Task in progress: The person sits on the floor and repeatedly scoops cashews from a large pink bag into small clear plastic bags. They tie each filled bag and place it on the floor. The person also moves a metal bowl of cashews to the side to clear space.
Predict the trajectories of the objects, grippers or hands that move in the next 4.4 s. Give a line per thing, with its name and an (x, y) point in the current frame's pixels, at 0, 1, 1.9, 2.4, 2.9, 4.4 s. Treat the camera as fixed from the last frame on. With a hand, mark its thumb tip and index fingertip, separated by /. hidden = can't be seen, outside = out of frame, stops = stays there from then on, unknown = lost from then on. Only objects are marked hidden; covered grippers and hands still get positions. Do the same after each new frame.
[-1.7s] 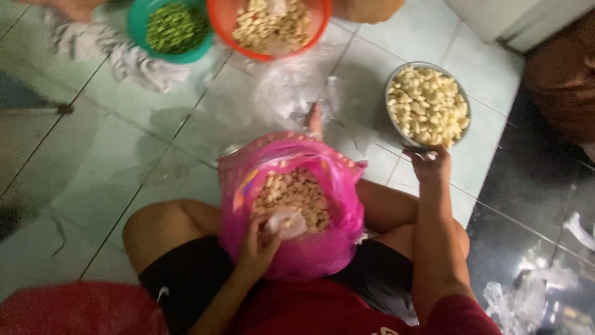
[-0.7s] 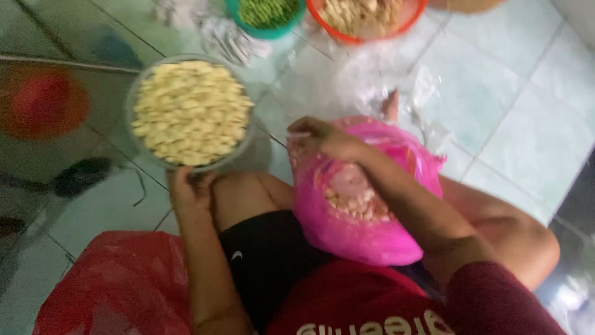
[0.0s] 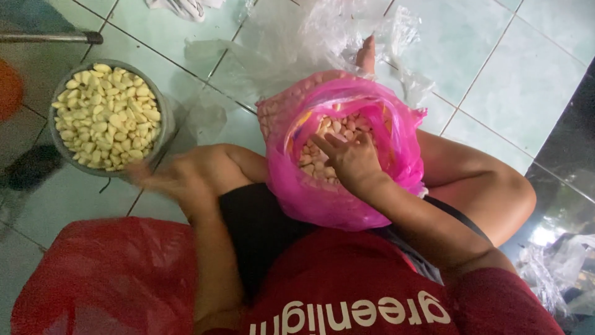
small clear plastic bag: hidden (336, 167) (332, 166) (326, 168) (340, 164) (412, 229)
left hand: (186, 152)/(153, 160) (339, 158)/(312, 125) (341, 168)/(323, 127) (343, 170)/(317, 132) (350, 172)/(318, 131) (352, 168)/(343, 160)
right hand: (330, 162)/(315, 136) (319, 172)/(324, 126) (336, 173)/(334, 151) (337, 158)/(323, 140) (335, 153)/(337, 151) (362, 149)/(359, 138)

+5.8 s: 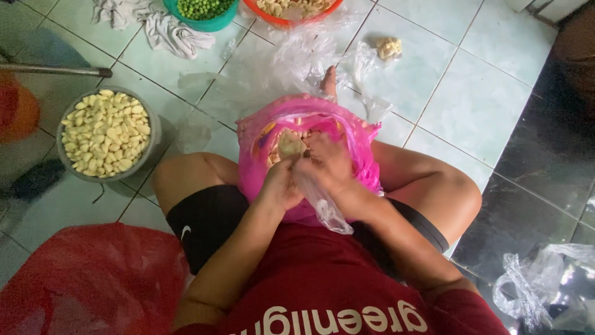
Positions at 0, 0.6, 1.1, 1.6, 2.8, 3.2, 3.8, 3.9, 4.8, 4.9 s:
small clear plastic bag: (305, 172) (351, 200) (317, 194) (314, 185) (326, 187) (360, 151) (429, 101) stops
small clear plastic bag: (371, 93) (371, 93) (371, 93) (371, 93) (371, 93) (371, 93) (371, 93) (370, 84) (355, 107) (357, 107)
left hand: (299, 151)/(305, 155) (319, 207)/(327, 175) (314, 182)/(291, 141) (309, 177)/(281, 132) (329, 186)/(326, 169) (329, 181)/(320, 150) (288, 166)/(289, 151) (290, 166)/(290, 152) (322, 173)/(319, 168) (313, 165)/(309, 154)
right hand: (307, 187)/(295, 169) (322, 158)/(337, 176) (309, 185)/(310, 179) (321, 194)/(315, 177) (324, 207)/(320, 182) (353, 160)/(356, 149) (383, 113)/(383, 95) (377, 118)/(375, 107) (345, 137)/(360, 120) (337, 143)/(350, 130)

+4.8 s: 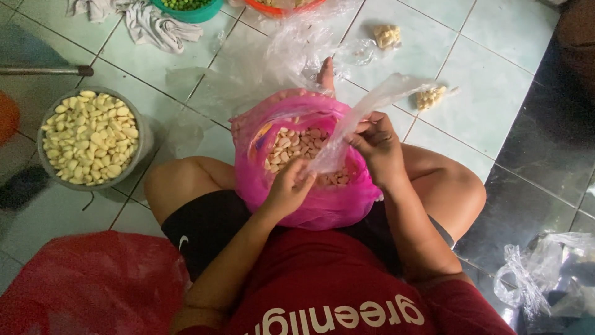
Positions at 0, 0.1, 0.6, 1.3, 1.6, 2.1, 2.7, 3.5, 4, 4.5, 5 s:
small clear plastic bag: (358, 116) (361, 116) (318, 181) (321, 133) (318, 132) (309, 132) (294, 146) (304, 169) (301, 162) (303, 171) (279, 161)
left hand: (319, 174)/(316, 169) (310, 167)/(305, 156) (341, 202)/(308, 152) (324, 180)/(312, 183) (308, 155)/(302, 169) (310, 168)/(306, 166) (315, 170)/(309, 171) (305, 175)/(299, 166) (309, 180)/(302, 174) (304, 175)/(304, 166) (304, 166)/(287, 139)
right hand: (343, 137)/(358, 118) (334, 143)/(348, 129) (322, 159)/(327, 157) (329, 145)/(337, 142) (337, 140)/(351, 130) (317, 177)/(320, 184) (323, 169)/(328, 167) (323, 173)/(323, 173) (322, 181)/(331, 173) (317, 182)/(313, 183) (310, 152)/(304, 153)

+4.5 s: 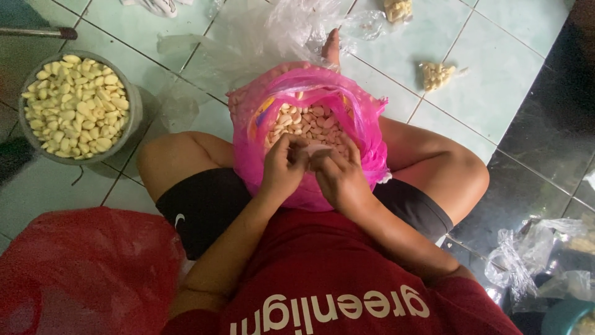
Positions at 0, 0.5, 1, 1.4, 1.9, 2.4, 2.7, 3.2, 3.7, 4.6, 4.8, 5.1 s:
small clear plastic bag: (313, 151) (287, 139) (282, 148) (286, 147) (290, 146) (298, 152) (302, 150) (297, 156) (298, 144) (297, 145) (301, 152) (306, 143)
left hand: (305, 156)/(306, 146) (306, 146)/(288, 117) (298, 147)/(278, 131) (301, 148)/(280, 132) (303, 147)/(286, 134) (315, 157)/(290, 129) (318, 156)/(291, 125) (317, 160)/(291, 122) (314, 158)/(283, 121) (314, 157)/(287, 123) (318, 157)/(292, 123) (305, 150)/(294, 131)
right hand: (320, 163)/(316, 165) (314, 131)/(307, 132) (293, 169)/(296, 134) (293, 165)/(298, 133) (323, 150)/(315, 131) (303, 159)/(285, 140) (292, 143)/(298, 133) (287, 144)/(279, 138) (288, 193)/(285, 191) (302, 148)/(301, 139) (312, 144)/(314, 132) (317, 137)/(320, 128)

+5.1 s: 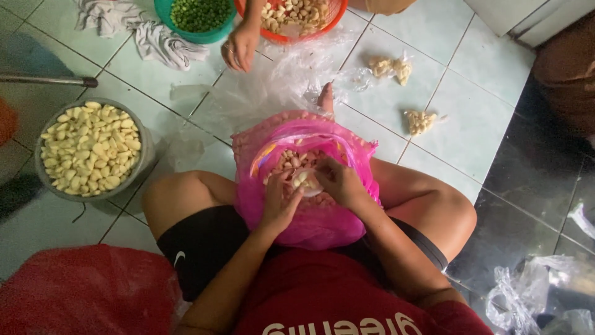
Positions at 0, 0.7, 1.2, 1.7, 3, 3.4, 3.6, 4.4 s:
left hand: (304, 188)/(294, 171) (296, 177)/(291, 175) (295, 176)/(291, 172) (295, 178)/(292, 176) (285, 175)/(285, 175) (294, 179)/(292, 176) (298, 178)/(290, 163) (307, 191)/(289, 139)
right hand: (315, 176)/(317, 168) (297, 191)/(295, 164) (296, 210)/(301, 186) (312, 192)/(310, 176) (313, 175)/(307, 171) (314, 178)/(315, 175) (321, 175)/(322, 170) (318, 183)/(304, 179)

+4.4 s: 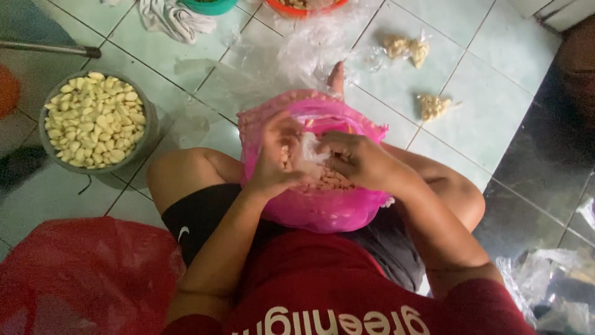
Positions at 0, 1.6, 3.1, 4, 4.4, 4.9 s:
small clear plastic bag: (311, 155) (333, 145) (341, 176) (346, 184) (346, 187) (406, 107)
left hand: (315, 168)/(298, 114) (320, 168)/(332, 176) (325, 187)/(305, 134) (333, 187)/(334, 167) (358, 200)/(361, 174) (227, 119)/(223, 107)
right hand: (328, 160)/(313, 155) (364, 190)/(342, 181) (337, 183)/(336, 176) (335, 186)/(343, 182) (337, 204)/(331, 172) (405, 103)/(411, 108)

